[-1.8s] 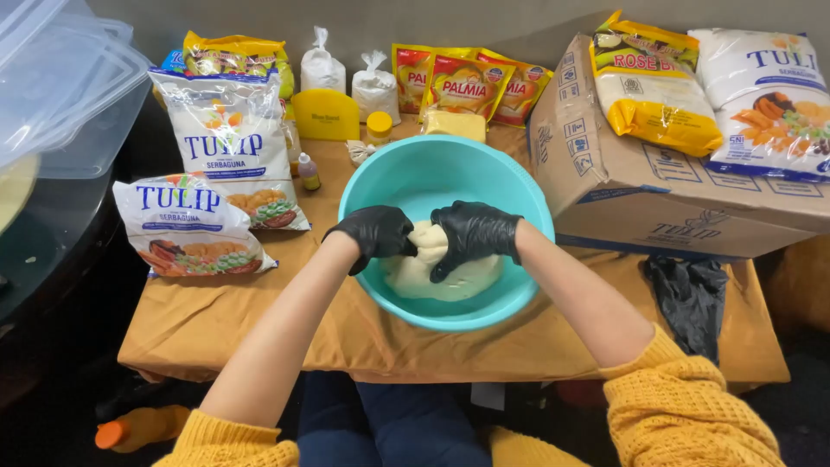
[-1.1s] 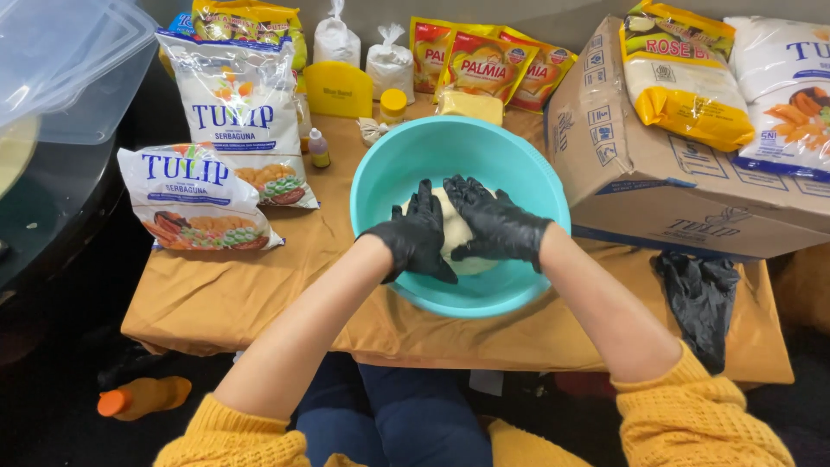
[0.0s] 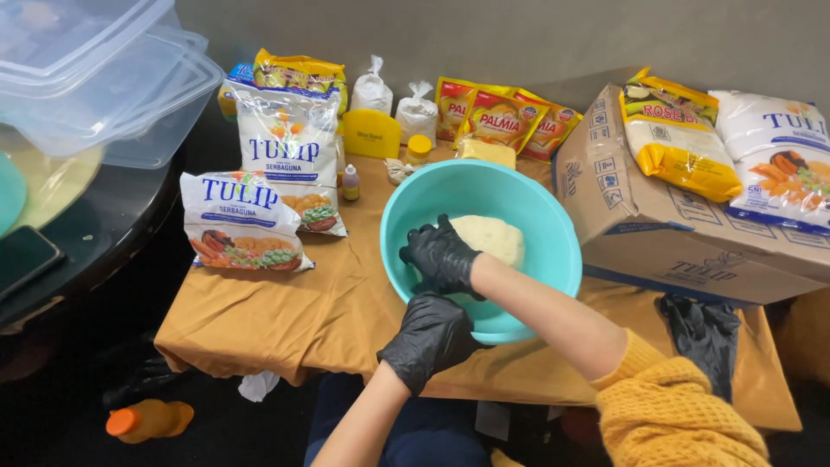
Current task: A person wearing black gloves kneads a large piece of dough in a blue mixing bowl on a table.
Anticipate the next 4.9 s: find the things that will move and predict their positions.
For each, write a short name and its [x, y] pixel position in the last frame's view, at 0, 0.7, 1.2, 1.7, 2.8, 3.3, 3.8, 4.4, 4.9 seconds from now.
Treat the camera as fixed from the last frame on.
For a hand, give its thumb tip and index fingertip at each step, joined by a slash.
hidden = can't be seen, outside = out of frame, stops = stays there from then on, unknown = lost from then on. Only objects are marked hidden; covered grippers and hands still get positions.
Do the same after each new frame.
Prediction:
pale dough: [477, 250] [473, 249] [471, 255] [473, 253] [469, 230] [463, 252] [452, 239] [448, 242] [450, 248]
left hand: [504, 318]/[474, 265] [512, 319]/[481, 266] [523, 328]/[495, 267] [496, 277]/[486, 242] [465, 241]/[441, 237] [444, 290]/[462, 248] [444, 270]/[445, 203] [442, 272]/[441, 217] [502, 347]/[449, 331]
right hand: [417, 291]/[410, 262] [419, 253]/[417, 242] [419, 247]/[416, 252] [477, 242]/[526, 221] [489, 232]/[476, 201] [474, 292]/[486, 223] [443, 279]/[454, 188] [457, 284]/[457, 208] [417, 202]/[430, 197]

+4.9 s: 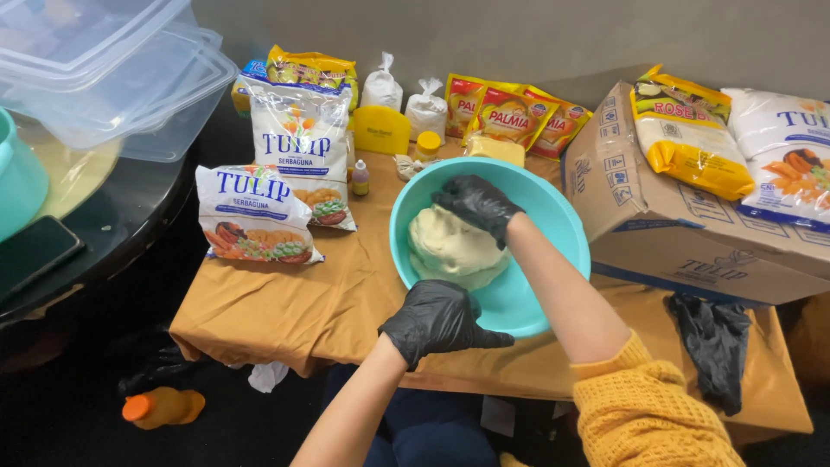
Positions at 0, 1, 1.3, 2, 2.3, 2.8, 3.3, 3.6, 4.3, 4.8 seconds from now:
pale dough: [458, 244] [482, 257] [488, 256] [496, 241] [481, 250] [475, 242] [474, 251] [474, 245] [487, 249] [495, 225]
left hand: [509, 340]/[457, 324] [493, 295]/[442, 229] [514, 246]/[452, 232] [478, 257]/[490, 183] [457, 289]/[475, 245] [465, 245]/[456, 204] [483, 248]/[467, 213] [528, 311]/[499, 278] [507, 325]/[480, 322] [507, 317]/[478, 320]
right hand: [426, 198]/[439, 194] [479, 313]/[506, 215] [473, 274]/[512, 206] [495, 237]/[522, 192] [474, 289]/[479, 246] [470, 249]/[464, 208] [482, 256]/[467, 209] [481, 242]/[468, 219] [456, 279]/[441, 260] [505, 208]/[514, 184]

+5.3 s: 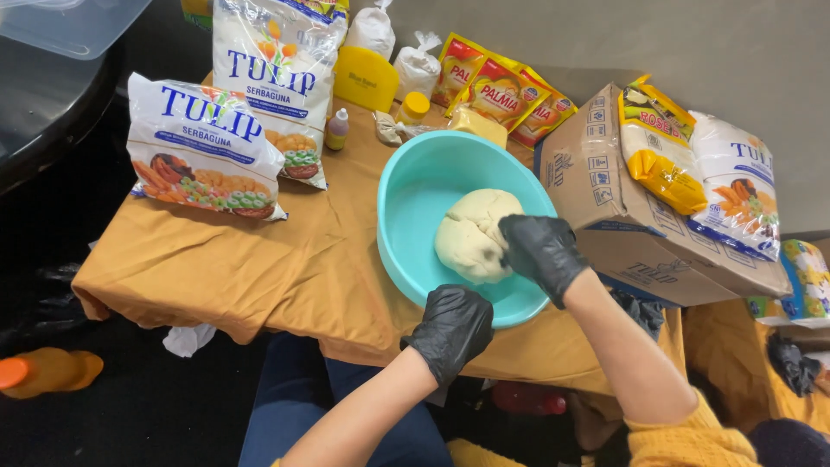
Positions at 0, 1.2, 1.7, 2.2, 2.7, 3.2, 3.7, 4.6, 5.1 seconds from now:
pale dough: [479, 235] [453, 233] [459, 246] [469, 242] [494, 210] [459, 235] [446, 221] [448, 239] [450, 238]
left hand: [493, 308]/[459, 314] [491, 328]/[465, 324] [499, 324]/[468, 309] [503, 316]/[466, 312] [504, 322]/[470, 317] [494, 329]/[464, 324] [492, 333]/[464, 327] [486, 332]/[460, 322] [486, 321]/[460, 320]
right hand: [503, 256]/[501, 239] [432, 178]/[442, 166] [446, 293]/[442, 210] [451, 267]/[424, 246] [507, 186]/[538, 158] [481, 265]/[487, 247] [465, 212]/[463, 213] [401, 274]/[386, 220] [410, 256]/[404, 200]

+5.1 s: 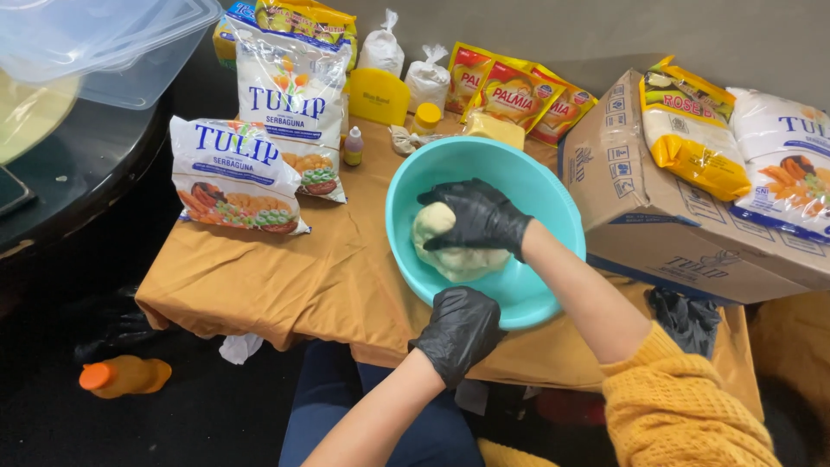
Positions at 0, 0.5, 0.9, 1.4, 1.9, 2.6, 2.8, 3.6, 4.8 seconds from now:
pale dough: [459, 239] [459, 244] [474, 216] [467, 227] [460, 208] [464, 235] [472, 231] [486, 220] [464, 223]
left hand: [499, 320]/[473, 320] [498, 319]/[471, 322] [498, 319]/[472, 323] [493, 322]/[468, 329] [500, 327]/[471, 330] [540, 327]/[526, 281] [510, 241]/[484, 221] [495, 211]/[464, 188] [471, 266]/[467, 244]
right hand: [419, 258]/[413, 205] [453, 276]/[415, 227] [486, 207]/[501, 161] [496, 250]/[497, 231] [481, 210]/[487, 201] [491, 237]/[517, 209] [498, 258]/[524, 199] [482, 258]/[527, 198] [500, 242]/[500, 204]

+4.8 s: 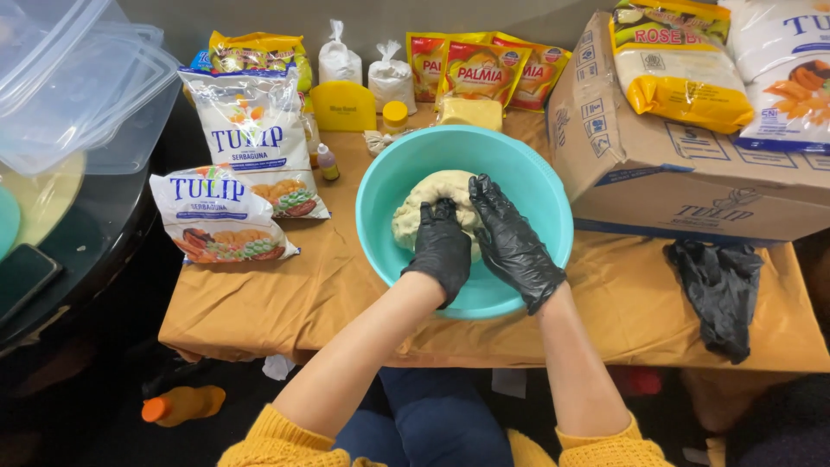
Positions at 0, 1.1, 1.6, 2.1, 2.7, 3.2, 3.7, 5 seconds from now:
pale dough: [441, 215] [447, 239] [452, 232] [456, 211] [461, 230] [465, 221] [459, 226] [451, 229]
left hand: [460, 256]/[454, 234] [438, 206]/[419, 202] [467, 222]/[424, 224] [451, 217]/[455, 180] [455, 266]/[461, 237] [457, 242]/[447, 204] [502, 199]/[454, 205] [452, 261]/[457, 206]
right hand: [477, 228]/[468, 190] [493, 218]/[475, 211] [444, 250]/[492, 182] [472, 213]/[504, 149] [478, 226]/[461, 216] [508, 218]/[501, 189] [488, 254]/[487, 200] [459, 255]/[472, 185]

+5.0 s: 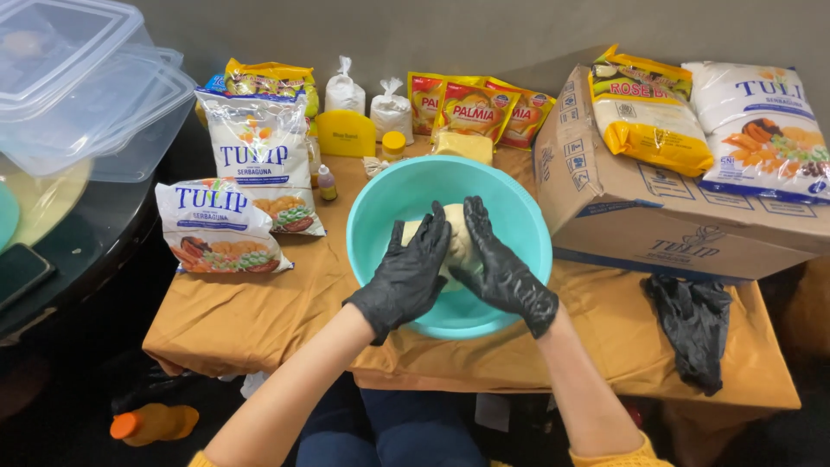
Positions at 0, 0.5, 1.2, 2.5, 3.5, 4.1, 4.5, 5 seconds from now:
left hand: [443, 275]/[450, 223] [439, 239]/[430, 192] [411, 219]/[408, 184] [441, 272]/[389, 230] [448, 242]/[437, 200] [446, 247]/[428, 218] [431, 236]/[425, 199] [423, 290]/[434, 253]
right hand: [450, 267]/[465, 204] [452, 243]/[439, 184] [455, 234]/[456, 213] [450, 262]/[475, 205] [440, 218]/[446, 182] [440, 246]/[453, 217] [445, 245]/[449, 210] [452, 283]/[433, 262]

